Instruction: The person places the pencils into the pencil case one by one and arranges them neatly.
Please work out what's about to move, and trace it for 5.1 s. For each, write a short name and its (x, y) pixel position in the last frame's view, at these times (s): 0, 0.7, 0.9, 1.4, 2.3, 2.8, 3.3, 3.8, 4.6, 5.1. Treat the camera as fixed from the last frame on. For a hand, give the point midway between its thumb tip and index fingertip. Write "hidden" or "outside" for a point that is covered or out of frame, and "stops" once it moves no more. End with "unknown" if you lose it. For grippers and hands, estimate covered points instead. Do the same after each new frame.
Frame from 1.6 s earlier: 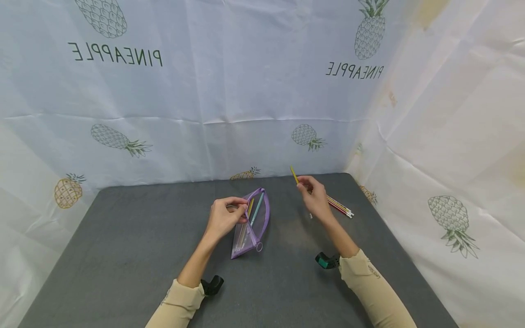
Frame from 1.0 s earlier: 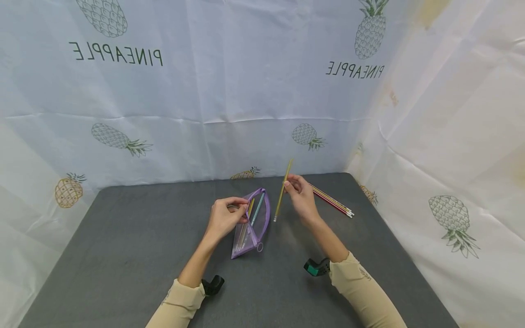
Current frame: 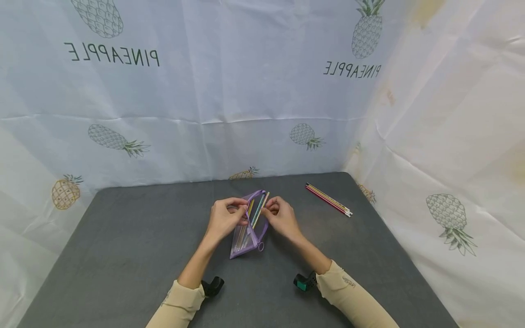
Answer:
purple mesh pencil case: (250, 225) (249, 226) (249, 226) (249, 226) (249, 225) (248, 214) (250, 216) (249, 223) stops
yellow pencil: (258, 216) (261, 224) (257, 223) (259, 225) (260, 225) (258, 210) (245, 220) hidden hidden hidden
red striped pencil: (327, 202) (327, 202) (327, 202) (327, 202) (327, 202) (324, 200) (325, 197) (315, 192) (287, 192) (269, 195)
left hand: (247, 207) (246, 208) (247, 208) (246, 208) (246, 207) (235, 202) (238, 204) (245, 207) stops
right hand: (264, 209) (278, 202) (272, 201) (275, 200) (323, 200) (326, 202) (326, 197) (313, 188) (287, 187) (270, 190)

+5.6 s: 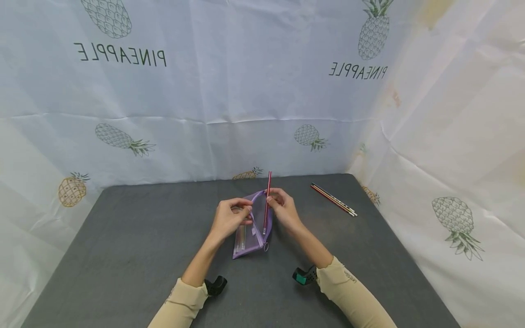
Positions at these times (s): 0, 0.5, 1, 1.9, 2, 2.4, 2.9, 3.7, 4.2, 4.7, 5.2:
purple mesh pencil case: (253, 225) (252, 226) (253, 226) (251, 225) (252, 224) (252, 224) (252, 225) (252, 224) (253, 224) (253, 212) (246, 215)
red striped pencil: (267, 202) (259, 210) (258, 218) (254, 219) (254, 218) (253, 218) (254, 218) (253, 218) (254, 218) (251, 203) (244, 211)
red striped pencil: (333, 201) (333, 201) (333, 201) (333, 201) (333, 201) (333, 201) (330, 200) (323, 195) (304, 188) stops
left hand: (251, 208) (251, 208) (252, 208) (250, 207) (249, 207) (249, 207) (249, 207) (249, 207) (250, 207) (239, 197) (234, 199)
right hand: (266, 196) (264, 207) (273, 194) (288, 193) (299, 192) (328, 198) (330, 201) (321, 192) (304, 181) stops

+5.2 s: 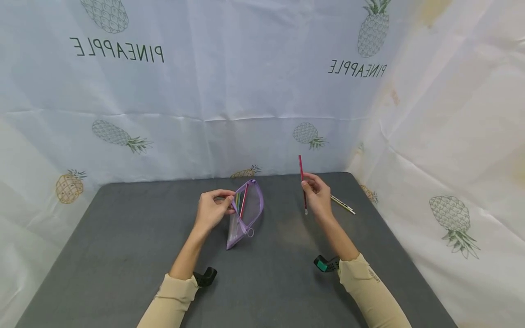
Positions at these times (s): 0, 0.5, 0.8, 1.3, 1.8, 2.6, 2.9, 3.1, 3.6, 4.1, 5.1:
red striped pencil: (304, 185) (299, 185) (290, 181) (267, 187) (257, 199) (250, 206) (250, 205) (250, 206) (250, 211) stops
yellow striped pencil: (336, 200) (336, 200) (336, 200) (336, 200) (336, 200) (336, 200) (336, 200) (336, 200) (329, 196) (329, 195) (325, 194)
right hand: (303, 179) (299, 179) (290, 175) (267, 181) (257, 196) (303, 187) (320, 188) (328, 190) (332, 199) (333, 199) (324, 191)

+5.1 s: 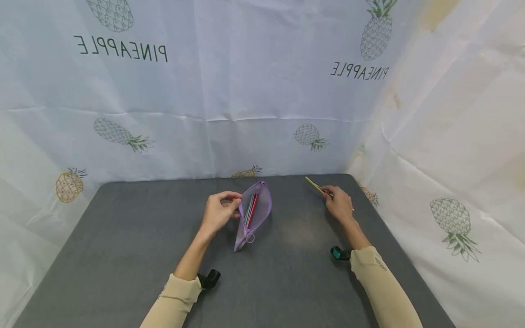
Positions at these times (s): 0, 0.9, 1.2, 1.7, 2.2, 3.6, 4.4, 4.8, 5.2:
yellow striped pencil: (327, 195) (299, 178) (291, 176) (276, 178) (266, 192) (252, 213) stops
right hand: (325, 192) (299, 175) (290, 173) (274, 176) (267, 188) (316, 189) (334, 197) stops

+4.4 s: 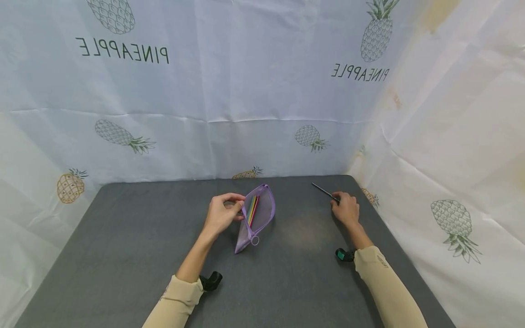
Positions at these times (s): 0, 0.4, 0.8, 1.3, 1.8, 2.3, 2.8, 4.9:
black pencil: (332, 197) (331, 196) (331, 200) (330, 200) (324, 191) (314, 182) (305, 178) hidden
right hand: (335, 198) (333, 198) (333, 199) (333, 199) (325, 190) (315, 181) (305, 178) unknown

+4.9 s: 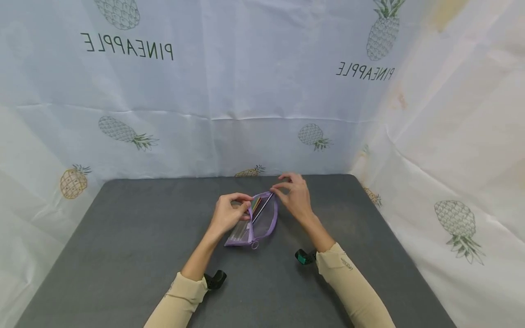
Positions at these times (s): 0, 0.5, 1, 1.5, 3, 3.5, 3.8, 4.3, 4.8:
purple mesh pencil case: (253, 222) (252, 223) (251, 220) (251, 221) (259, 229) stops
left hand: (250, 203) (251, 205) (248, 203) (249, 203) (246, 224) (251, 240) (250, 241) (250, 250) (254, 253)

